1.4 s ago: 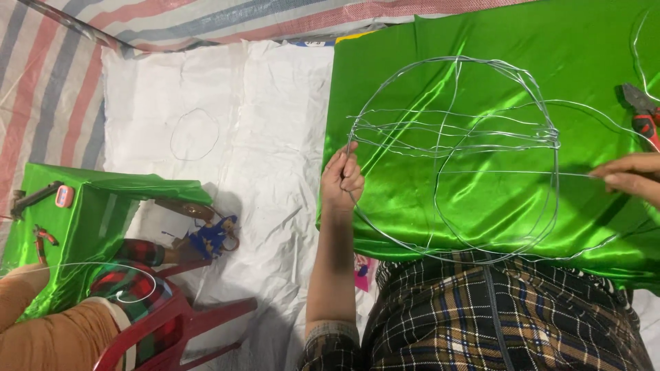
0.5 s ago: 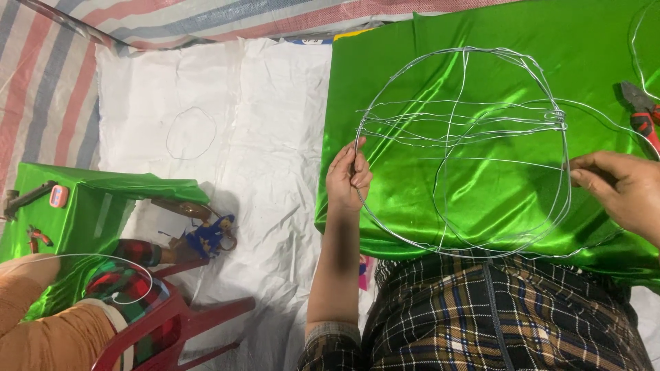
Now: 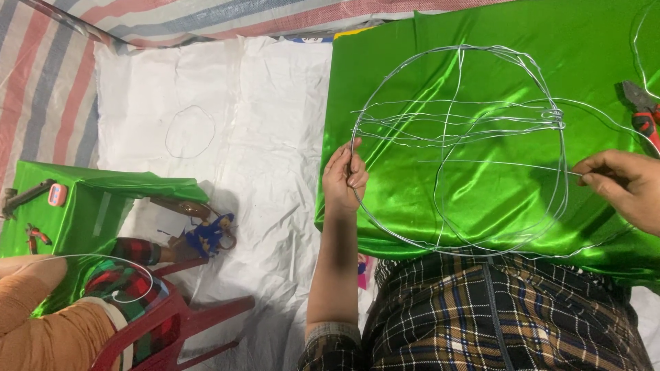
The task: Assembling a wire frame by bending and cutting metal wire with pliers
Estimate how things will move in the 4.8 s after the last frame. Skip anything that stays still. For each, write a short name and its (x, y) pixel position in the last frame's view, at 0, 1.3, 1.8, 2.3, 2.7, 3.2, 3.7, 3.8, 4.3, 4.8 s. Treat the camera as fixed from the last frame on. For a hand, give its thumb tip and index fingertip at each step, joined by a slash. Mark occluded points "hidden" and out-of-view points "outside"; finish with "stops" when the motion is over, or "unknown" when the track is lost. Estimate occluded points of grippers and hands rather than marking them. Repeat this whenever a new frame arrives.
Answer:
round wire frame: (459, 147) (455, 148) (441, 139) (448, 138) (462, 145) (471, 150) (467, 152) (466, 152) (481, 154) (483, 154)
long silver wire strand: (526, 165) (576, 144) (563, 149) (551, 153) (510, 152) (491, 158) (487, 159) (488, 160) (464, 164) (462, 155)
left hand: (348, 151)/(358, 140) (351, 156)/(357, 142) (339, 157)/(342, 140) (345, 155)/(350, 142) (356, 157)/(360, 145) (368, 152)/(377, 145) (365, 149)/(386, 150) (365, 150)/(383, 154) (385, 160)/(389, 148) (379, 167)/(387, 148)
right hand: (587, 178)/(577, 169) (622, 153)/(608, 143) unknown

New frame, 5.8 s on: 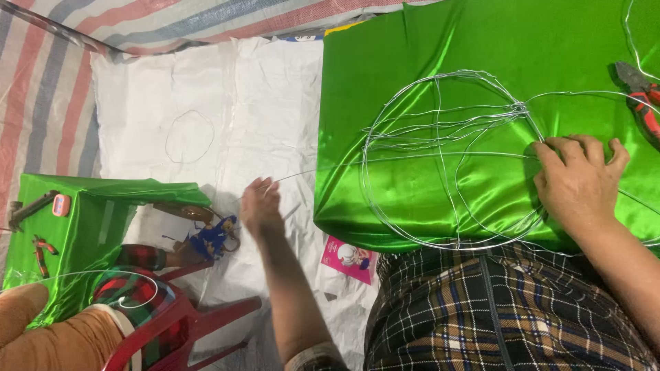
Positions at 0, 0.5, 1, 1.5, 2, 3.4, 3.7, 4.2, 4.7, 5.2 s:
long silver wire strand: (454, 154) (419, 138) (460, 142) (443, 145) (441, 154) (466, 160) (463, 159) (462, 162) (460, 158) (465, 152)
left hand: (272, 192)/(264, 182) (148, 310)/(155, 325) (325, 179)/(319, 161) (332, 166)/(331, 164) (278, 220)/(282, 221) (428, 160)/(421, 159) (396, 173)/(390, 174) (374, 175)/(357, 166) (370, 174)/(366, 162) (370, 165)/(367, 156)
right hand: (548, 167)/(538, 145) (545, 161)/(535, 147) (545, 156)/(541, 155) (541, 161)/(534, 152) (537, 167)/(533, 152) (535, 171)/(524, 157) (546, 175)/(536, 154) (562, 172)/(557, 156) (552, 169)/(551, 158) (568, 163)/(569, 144)

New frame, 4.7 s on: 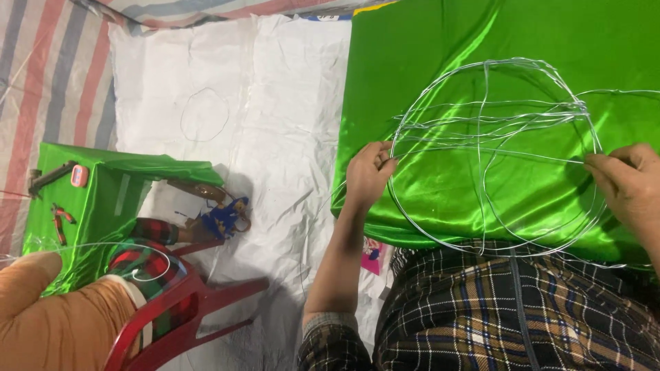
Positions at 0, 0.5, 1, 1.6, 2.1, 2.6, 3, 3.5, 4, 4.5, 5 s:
round wire frame: (496, 155) (497, 149) (506, 150) (502, 153) (495, 152) (508, 148) (508, 150) (510, 155) stops
long silver wire strand: (490, 149) (496, 144) (501, 150) (498, 155) (499, 164) (498, 161) (492, 161) (491, 164) (501, 166) (495, 156) (534, 153)
left hand: (394, 161)/(391, 148) (396, 151)/(393, 142) (391, 158)/(394, 148) (387, 159)/(390, 149) (430, 156)/(431, 155) (380, 161)/(376, 147) (351, 165)/(359, 158) (357, 160)/(347, 138) (423, 96)/(429, 93) (428, 97)/(434, 95) (546, 171)/(544, 156)
right hand: (588, 167)/(589, 155) (606, 162)/(610, 142) (601, 166)/(604, 138) (596, 171)/(599, 163) (585, 182)/(592, 170) (606, 172)/(612, 168) (608, 165)/(613, 161) (611, 167)/(618, 164) (618, 176)/(618, 162) (572, 155)/(578, 149) (572, 162)/(583, 149)

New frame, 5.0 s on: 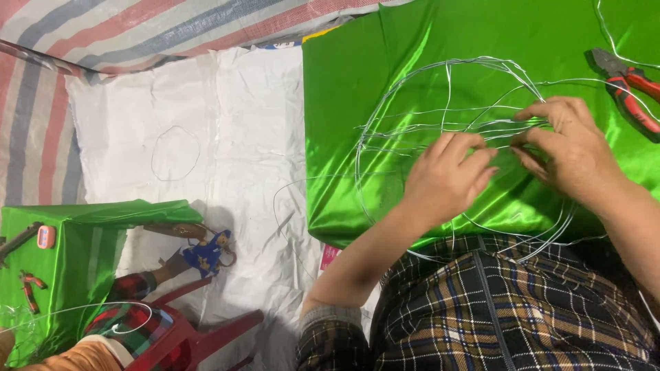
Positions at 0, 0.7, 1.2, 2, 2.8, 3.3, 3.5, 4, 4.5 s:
round wire frame: (462, 158) (459, 156) (462, 158) (466, 150) (463, 153) (461, 151) (464, 151) (469, 148) (477, 142)
long silver wire strand: (480, 151) (512, 145) (520, 143) (472, 149) (491, 156) (504, 180) (509, 189) (478, 174) (476, 145)
left hand: (490, 167)/(485, 154) (462, 135)/(502, 100) (473, 137)/(513, 108) (405, 151)/(399, 152) (503, 159)/(501, 155) (509, 177)/(497, 184) (507, 184)/(499, 190) (375, 175)/(356, 137) (369, 152)/(359, 146)
right hand: (515, 154)/(521, 141) (552, 162)/(560, 150) (574, 162)/(556, 146) (582, 169)/(563, 154) (573, 172)/(555, 160) (576, 186)/(554, 169) (581, 190)/(557, 171) (587, 185)/(561, 168) (599, 148)/(573, 137)

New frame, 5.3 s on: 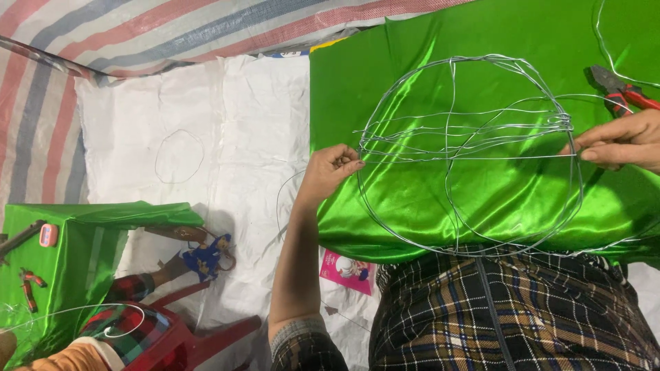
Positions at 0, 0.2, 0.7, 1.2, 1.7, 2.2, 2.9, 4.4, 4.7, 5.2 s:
round wire frame: (469, 154) (469, 155) (472, 156) (475, 160) (473, 162) (475, 158) (479, 166) (470, 163) (470, 166) (472, 169)
long silver wire strand: (469, 159) (469, 160) (472, 155) (475, 157) (471, 157) (468, 157) (467, 163) (456, 173) stops
left hand: (363, 164)/(357, 165) (360, 167)/(355, 169) (360, 172)/(355, 173) (358, 181)/(356, 182) (355, 187)/(357, 185) (358, 184)/(356, 186) (360, 181)/(357, 188) (360, 212)/(355, 220) (359, 211)/(353, 218) (358, 207)/(350, 214)
right hand: (585, 158)/(566, 146) (589, 161)/(567, 147) (596, 151)/(575, 143) (597, 126)/(598, 127) (597, 127)/(559, 134) (592, 125)/(581, 133) (586, 135)/(555, 154) (550, 123)/(580, 119) (555, 126)/(566, 124) (564, 137)/(566, 142)

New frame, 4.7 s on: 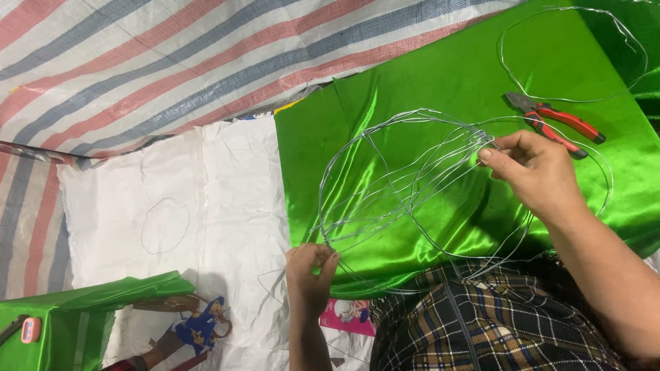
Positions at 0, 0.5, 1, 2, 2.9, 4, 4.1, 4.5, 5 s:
round wire frame: (423, 198) (426, 200) (425, 197) (424, 194) (416, 200) (402, 197) (401, 196) (402, 193) (401, 200)
long silver wire strand: (412, 208) (416, 208) (412, 206) (413, 192) (399, 204) (384, 200) (385, 199) (387, 190) (390, 194)
large red and black pliers: (544, 115) (544, 115) (544, 115) (544, 115) (525, 133) (572, 160) (555, 182) (459, 189) (454, 190)
left hand: (335, 255)/(330, 263) (334, 251)/(328, 259) (335, 251)/(329, 259) (340, 241)/(339, 248) (336, 252)/(333, 263) (331, 253)/(329, 265) (332, 256)/(331, 267) (341, 251)/(338, 262) (374, 170)/(381, 160)
right hand: (483, 154)/(492, 150) (493, 161)/(497, 165) (491, 150)/(481, 165) (517, 127)/(504, 124) (522, 128)/(540, 129) (556, 178)/(558, 165) (543, 208)/(538, 194) (458, 214)/(443, 188) (453, 209)/(440, 186)

